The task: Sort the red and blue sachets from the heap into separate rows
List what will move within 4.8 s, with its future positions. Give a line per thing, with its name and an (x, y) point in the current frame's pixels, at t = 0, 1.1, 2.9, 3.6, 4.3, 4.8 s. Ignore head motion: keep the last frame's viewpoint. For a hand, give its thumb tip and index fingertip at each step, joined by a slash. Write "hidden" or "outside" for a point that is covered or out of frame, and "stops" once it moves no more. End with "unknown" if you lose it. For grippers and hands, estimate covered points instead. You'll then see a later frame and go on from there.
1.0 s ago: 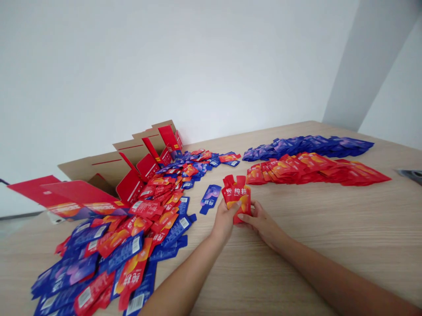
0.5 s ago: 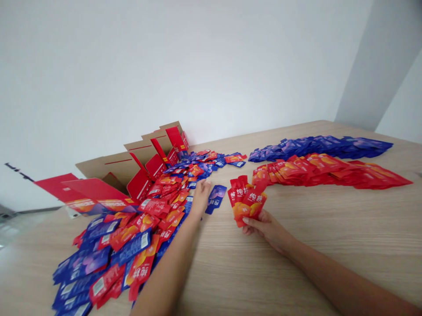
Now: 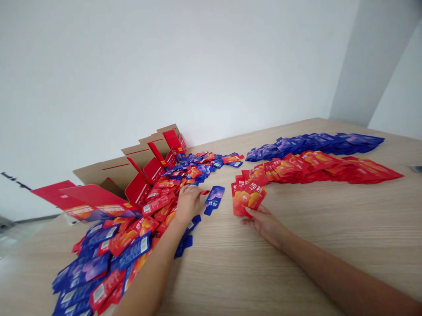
bunch of red sachets: (248, 197) (246, 202) (242, 199) (245, 200) (247, 211) (246, 213)
left hand: (197, 196)/(205, 193) (233, 222)/(238, 224) unknown
right hand: (245, 207)/(243, 204) (245, 211)/(241, 208) (242, 208)/(241, 212) (246, 211)/(246, 213) (243, 227)/(240, 212) (242, 228)/(241, 204)

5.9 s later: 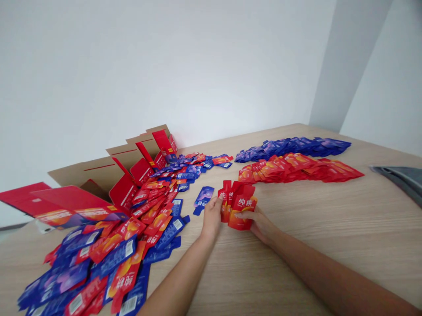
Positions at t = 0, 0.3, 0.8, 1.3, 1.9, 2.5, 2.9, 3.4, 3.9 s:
bunch of red sachets: (241, 206) (238, 209) (240, 206) (239, 207) (235, 210) (237, 209) (233, 208) (236, 215) (232, 214)
left hand: (226, 196)/(230, 202) (226, 199)/(232, 199) (172, 214)/(165, 212) (199, 210)/(198, 206) (214, 205)/(213, 205) (202, 201)/(209, 204) (160, 232)/(163, 222) (206, 225)/(216, 208) (203, 214)/(198, 209)
right hand: (236, 216)/(233, 204) (233, 220)/(232, 198) (237, 210)/(236, 198) (237, 212)/(238, 197) (236, 220)/(231, 203) (240, 212)/(236, 204) (231, 221)/(236, 193) (238, 218)/(233, 206) (234, 216)/(229, 201)

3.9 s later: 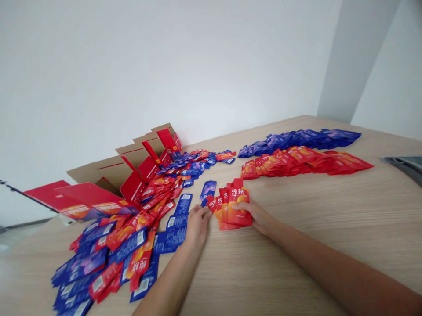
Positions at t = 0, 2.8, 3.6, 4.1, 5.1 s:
bunch of red sachets: (233, 207) (377, 146) (351, 157) hidden hidden
left hand: (206, 208)/(201, 203) (252, 165)/(252, 161) (262, 170)/(260, 164) (260, 168)/(257, 162) (265, 171)/(258, 162)
right hand: (235, 208)/(230, 195) (364, 138)/(357, 142) (334, 143)/(337, 144) (325, 146)/(322, 145) (343, 146)/(339, 151)

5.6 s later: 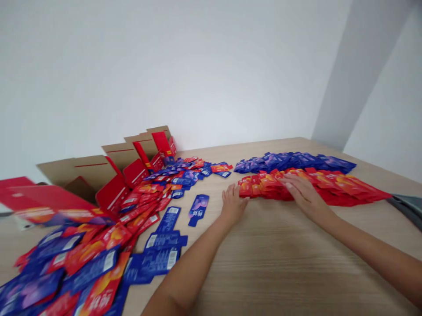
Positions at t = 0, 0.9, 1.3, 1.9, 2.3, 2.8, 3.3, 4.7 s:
bunch of blue sachets: hidden hidden (220, 229) (220, 229) (225, 220) (223, 225) (227, 212) (234, 216)
blue sachet with barcode: (169, 220) (169, 220) (169, 220) (172, 216) (199, 218) (216, 230) hidden hidden
blue sachet with barcode: hidden hidden hidden hidden hidden hidden (160, 262) (209, 210)
left hand: (244, 198)/(238, 186) (208, 214)/(203, 205) (215, 236)/(215, 228) (174, 219)/(169, 215) (193, 221)/(196, 217) (211, 213)/(211, 209) (233, 227)/(231, 229) (209, 213)/(206, 203)
right hand: (288, 186)/(279, 182) (223, 233)/(216, 220) (223, 235)/(219, 225) (221, 227)/(225, 227) (228, 219)/(230, 220) (225, 223)/(225, 221) (230, 216)/(232, 206) (234, 213)/(234, 212)

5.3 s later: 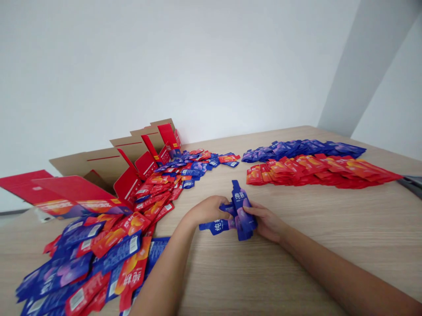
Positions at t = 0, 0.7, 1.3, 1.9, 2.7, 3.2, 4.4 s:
bunch of blue sachets: (243, 212) (248, 201) (248, 199) (254, 199) (248, 200) (248, 201) (250, 197)
blue sachet with barcode: (216, 226) (213, 209) (213, 209) (223, 192) (236, 201) hidden hidden
blue sachet with barcode: (158, 250) (158, 250) (158, 250) (158, 250) (158, 250) (179, 244) (241, 194)
left hand: (230, 217)/(231, 213) (237, 195)/(238, 199) (251, 215)/(248, 206) (216, 202)/(218, 202) (239, 218)/(237, 208) (171, 257)/(180, 230) (251, 213)/(246, 205)
right hand: (241, 208)/(238, 203) (247, 196)/(245, 192) (245, 202)/(243, 199) (251, 196)/(249, 193) (245, 201)/(245, 194) (246, 199)/(245, 195) (248, 199)/(245, 195)

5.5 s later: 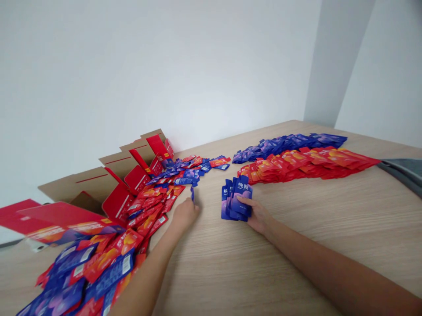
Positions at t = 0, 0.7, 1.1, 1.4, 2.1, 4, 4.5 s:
bunch of blue sachets: (237, 199) (237, 201) (236, 202) (226, 205) (219, 197) (239, 163) (246, 151)
blue sachet with barcode: (193, 194) (224, 203) hidden hidden hidden hidden hidden
left hand: (196, 206)/(196, 206) (237, 219)/(234, 216) (226, 219)/(229, 212) (230, 218)/(225, 201) (219, 218)/(218, 201) (212, 178)/(218, 176) unknown
right hand: (236, 198)/(235, 197) (237, 199)/(236, 198) (232, 202)/(231, 191) (234, 218)/(228, 195) (225, 205)/(220, 190) (229, 160)/(233, 151) (244, 144)/(251, 138)

